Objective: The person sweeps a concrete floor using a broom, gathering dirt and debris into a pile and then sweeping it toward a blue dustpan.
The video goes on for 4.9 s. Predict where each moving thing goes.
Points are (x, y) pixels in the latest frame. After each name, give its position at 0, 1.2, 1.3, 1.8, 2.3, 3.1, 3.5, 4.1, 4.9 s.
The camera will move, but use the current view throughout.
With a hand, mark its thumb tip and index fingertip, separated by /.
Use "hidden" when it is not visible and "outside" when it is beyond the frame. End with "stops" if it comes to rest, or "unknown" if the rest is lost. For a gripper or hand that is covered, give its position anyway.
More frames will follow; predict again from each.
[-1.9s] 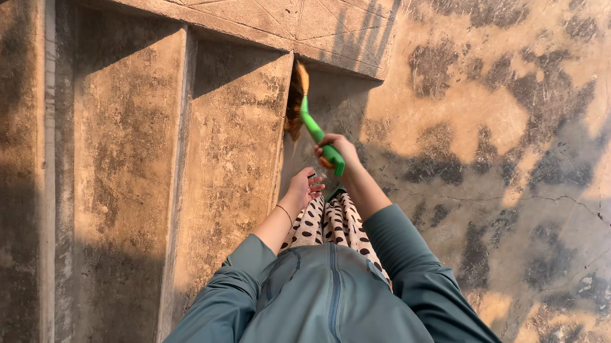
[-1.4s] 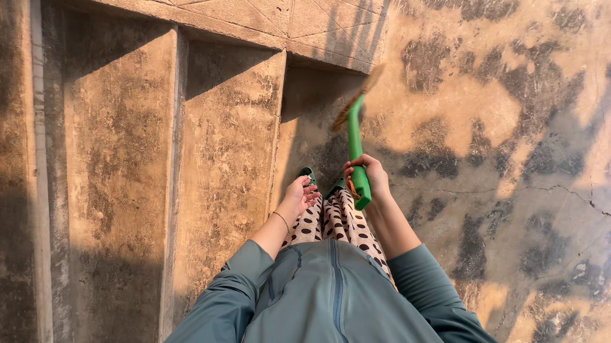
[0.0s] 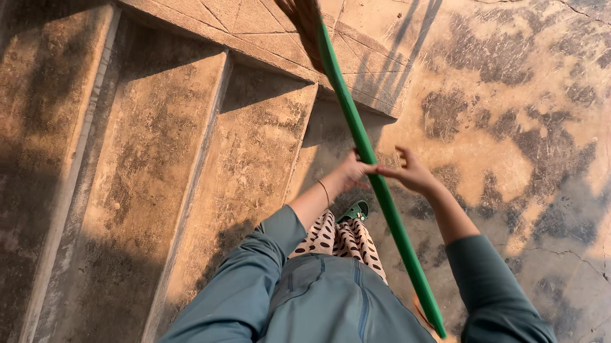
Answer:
green-handled grass broom: (351, 116) (402, 196) (404, 195) (427, 177) (435, 172) (441, 173) (423, 182) (425, 187) (363, 167)
left hand: (380, 165)/(367, 153) (373, 95)/(373, 101) (370, 88)/(380, 80) (363, 68)/(374, 79) (387, 167)/(376, 159) (353, 122)/(354, 124) (341, 71)/(334, 73) (290, 97)/(293, 102) (383, 176)/(380, 182)
right hand: (381, 170)/(398, 148) (393, 214)/(408, 203) (396, 212)/(410, 200) (420, 206)/(429, 200) (427, 198)/(434, 191) (437, 194)/(458, 178) (416, 203)/(416, 191) (417, 206)/(414, 206) (384, 195)/(381, 177)

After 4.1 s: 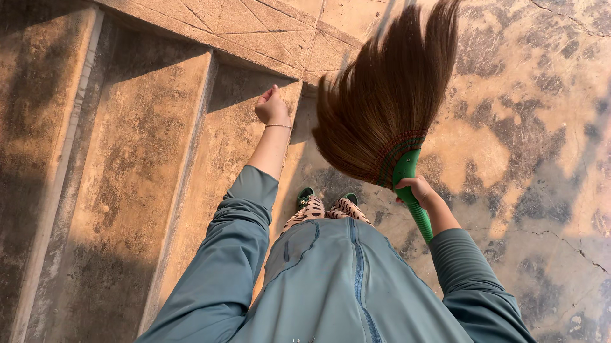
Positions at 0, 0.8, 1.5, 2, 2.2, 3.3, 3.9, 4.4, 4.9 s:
green-handled grass broom: (406, 166) (346, 149) (340, 166) (327, 161) (321, 165) (311, 146) (335, 135) (362, 141) (331, 141)
left hand: (274, 85)/(277, 91) (366, 156)/(364, 163) (359, 172)/(355, 175) (345, 165)/(346, 169) (348, 170)/(346, 175) (315, 168)/(316, 172) (310, 167)/(313, 172) (323, 167)/(325, 171) (312, 164)/(317, 171)
right hand: (399, 184)/(397, 185) (367, 172)/(364, 158) (351, 204)/(352, 199) (357, 201)/(350, 204) (346, 202)/(343, 200) (323, 167)/(324, 170) (347, 160)/(344, 163) (357, 167)/(357, 169) (356, 161)/(347, 165)

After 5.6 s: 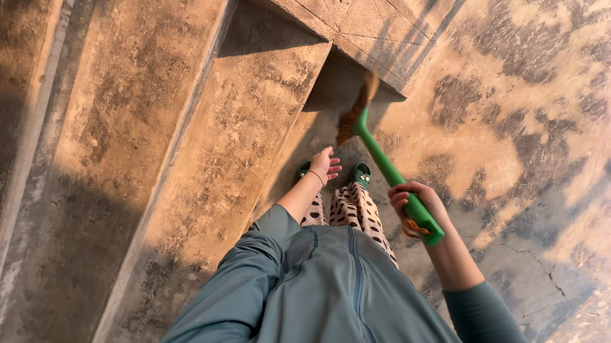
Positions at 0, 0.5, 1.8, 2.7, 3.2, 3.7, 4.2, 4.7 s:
green-handled grass broom: (370, 143) (374, 134) (395, 124) (457, 112) (492, 142) (464, 124) (447, 148) (403, 148)
left hand: (330, 148)/(333, 152) (371, 149)/(373, 151) (379, 154)/(378, 155) (390, 158)/(387, 160) (379, 166)/(376, 167) (459, 154)/(453, 153) (436, 166)/(432, 164) (398, 162)/(396, 161)
right hand: (402, 186)/(393, 183) (378, 160)/(377, 162) (423, 151)/(414, 152) (499, 143)/(477, 139) (490, 165)/(486, 165) (471, 142)/(466, 145) (463, 168)/(458, 171) (468, 155)/(461, 161)

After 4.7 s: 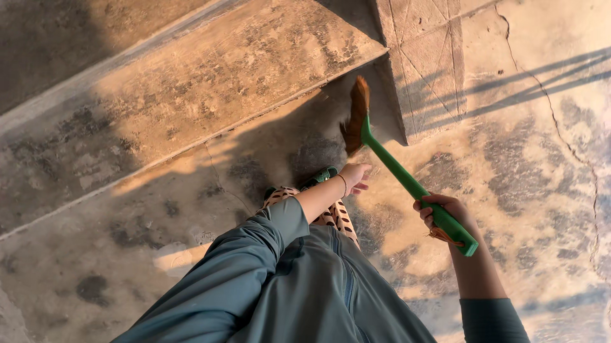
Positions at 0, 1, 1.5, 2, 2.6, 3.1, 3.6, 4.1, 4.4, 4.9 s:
green-handled grass broom: (384, 155) (319, 175) (259, 211) (303, 200) (214, 238) (217, 228) (213, 255) (208, 253) (217, 262) (281, 201)
left hand: (370, 166)/(368, 167) (314, 211)/(321, 207) (275, 223)/(283, 224) (273, 233)/(280, 229) (260, 245)/(269, 239) (252, 250)/(262, 245) (245, 255)/(255, 250) (241, 264)/(253, 258) (253, 254)/(264, 252) (260, 259)/(269, 252)
right hand: (428, 195)/(419, 198) (359, 200)/(355, 202) (285, 241)/(287, 235) (332, 224)/(334, 223) (251, 257)/(252, 237) (245, 255)/(250, 244) (258, 275)/(259, 253) (233, 283)/(237, 268) (252, 291)/(254, 272) (301, 230)/(308, 229)

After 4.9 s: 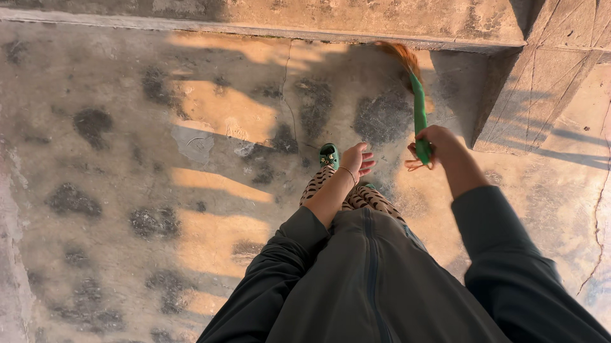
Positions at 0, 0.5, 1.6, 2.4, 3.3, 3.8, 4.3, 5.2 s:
green-handled grass broom: (418, 98) (416, 138) (350, 181) (345, 119) (250, 265) (278, 128) (240, 188) (254, 87)
left hand: (364, 144)/(366, 146) (406, 186)/(406, 188) (362, 212)/(369, 212) (324, 237)/(327, 232) (283, 255)/(287, 249) (282, 233)/(290, 228) (268, 207)/(274, 205) (251, 181)/(259, 177)
right hand: (422, 136)/(423, 141) (412, 201)/(416, 199) (379, 242)/(378, 233) (367, 158)/(371, 156) (312, 280)/(304, 264) (322, 161)/(323, 156) (286, 219)/(285, 209) (298, 116)/(301, 114)

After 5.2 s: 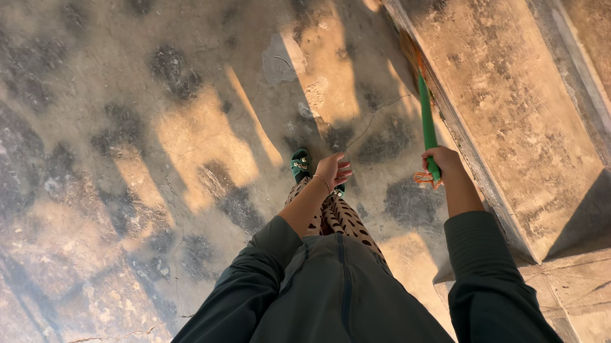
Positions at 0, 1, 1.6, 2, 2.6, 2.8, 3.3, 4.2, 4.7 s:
green-handled grass broom: (424, 100) (290, 95) (373, 48) (309, 42) (345, 2) (292, 32) (343, 2) (247, 87) outside
left hand: (341, 154)/(343, 155) (318, 116)/(320, 121) (319, 96)/(319, 102) (347, 83)/(348, 90) (333, 64)/(334, 70) (324, 67)/(322, 72) (325, 68)/(328, 75) (289, 94)/(297, 100) (307, 70)/(312, 76)
right hand: (424, 153)/(427, 154) (346, 149)/(343, 137) (359, 105)/(362, 104) (377, 79)/(364, 76) (352, 64)/(356, 63) (325, 75)/(324, 76) (389, 52)/(384, 49) (311, 85)/(302, 90) (383, 21)/(384, 20)

